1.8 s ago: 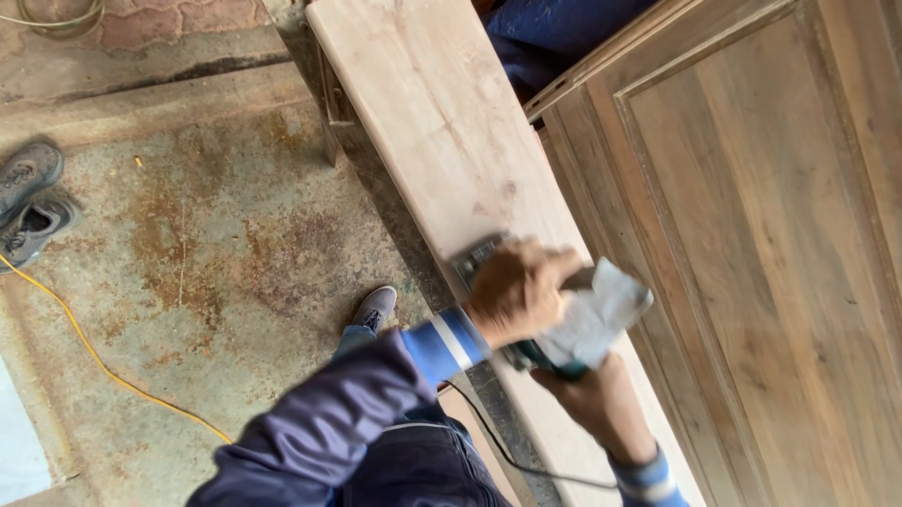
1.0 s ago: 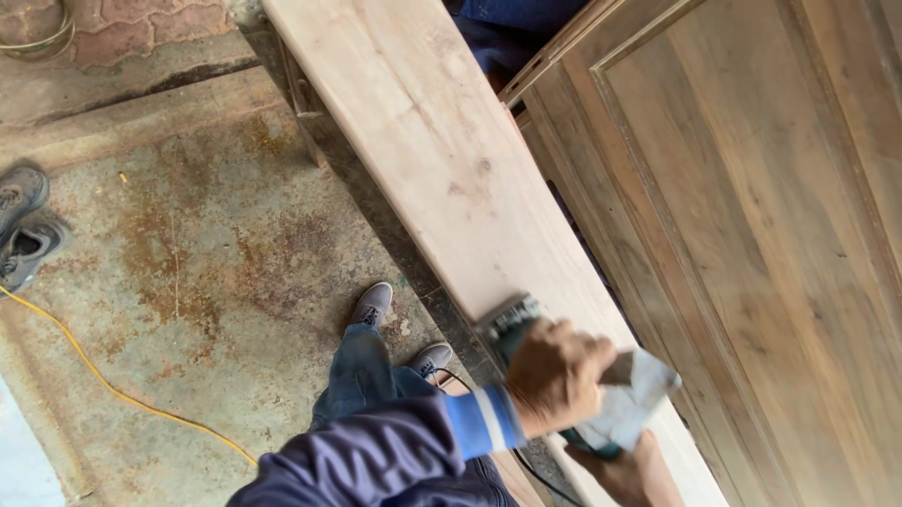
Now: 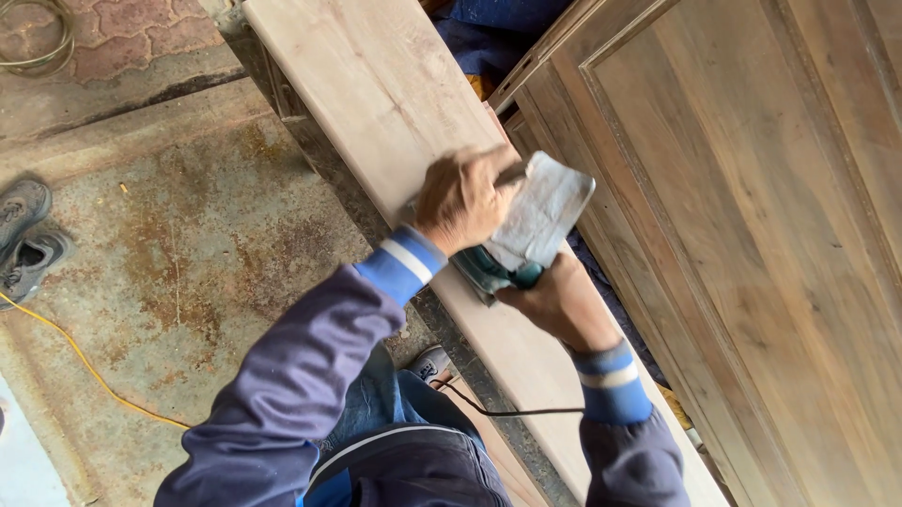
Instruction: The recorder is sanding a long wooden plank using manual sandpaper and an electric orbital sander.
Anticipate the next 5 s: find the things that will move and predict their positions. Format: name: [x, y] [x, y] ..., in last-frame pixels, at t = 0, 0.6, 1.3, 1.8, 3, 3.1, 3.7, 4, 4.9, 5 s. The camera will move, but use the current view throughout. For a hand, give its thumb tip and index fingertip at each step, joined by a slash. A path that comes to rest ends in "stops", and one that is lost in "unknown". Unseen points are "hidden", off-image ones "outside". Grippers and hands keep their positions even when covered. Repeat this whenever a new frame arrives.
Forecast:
teal electric orbital sander: [482, 242] [625, 447] [628, 362] [565, 213] outside [714, 502] [596, 257] [536, 207] [423, 13] [444, 53]
folded gray sandpaper sheets: [541, 211] [717, 499] [721, 397] [626, 186] outside outside [705, 263] [608, 177] outside [500, 11]
left hand: [517, 178]/[509, 174] [696, 457]/[683, 459] [710, 359]/[694, 356] [615, 151]/[603, 138] outside unknown
right hand: [493, 294]/[508, 247] outside/[648, 490] [647, 437]/[661, 390] [572, 268]/[590, 226] outside outside unknown

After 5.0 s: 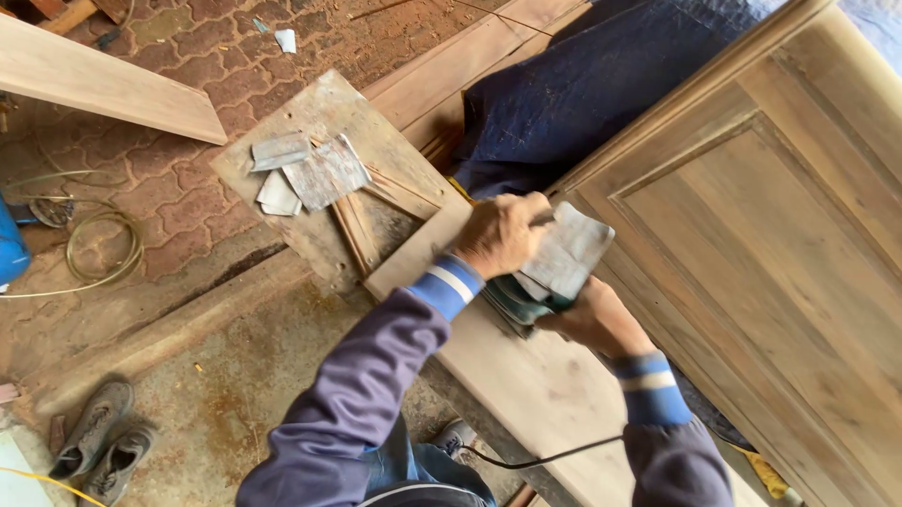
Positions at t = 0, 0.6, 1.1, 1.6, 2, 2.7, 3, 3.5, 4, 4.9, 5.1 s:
teal electric orbital sander: [517, 282] [708, 455] [715, 463] [565, 333] [476, 250] [615, 389] [654, 434] [506, 311] [478, 334] outside outside
folded gray sandpaper sheets: [567, 252] [824, 498] outside [639, 325] [515, 204] [707, 400] [744, 459] [561, 287] [515, 293] outside outside
left hand: [546, 222]/[541, 212] [810, 450]/[781, 451] [803, 471]/[795, 462] [604, 297]/[598, 293] [497, 178]/[485, 172] [669, 365]/[661, 363] [714, 428]/[703, 419] [526, 262]/[520, 260] [496, 264]/[486, 257] outside outside
right hand: [539, 324]/[546, 295] outside/[750, 496] outside/[746, 480] [607, 390]/[607, 346] [500, 282]/[504, 247] [666, 457]/[666, 404] [688, 497]/[694, 446] [546, 353]/[542, 309] [504, 364]/[504, 329] unknown

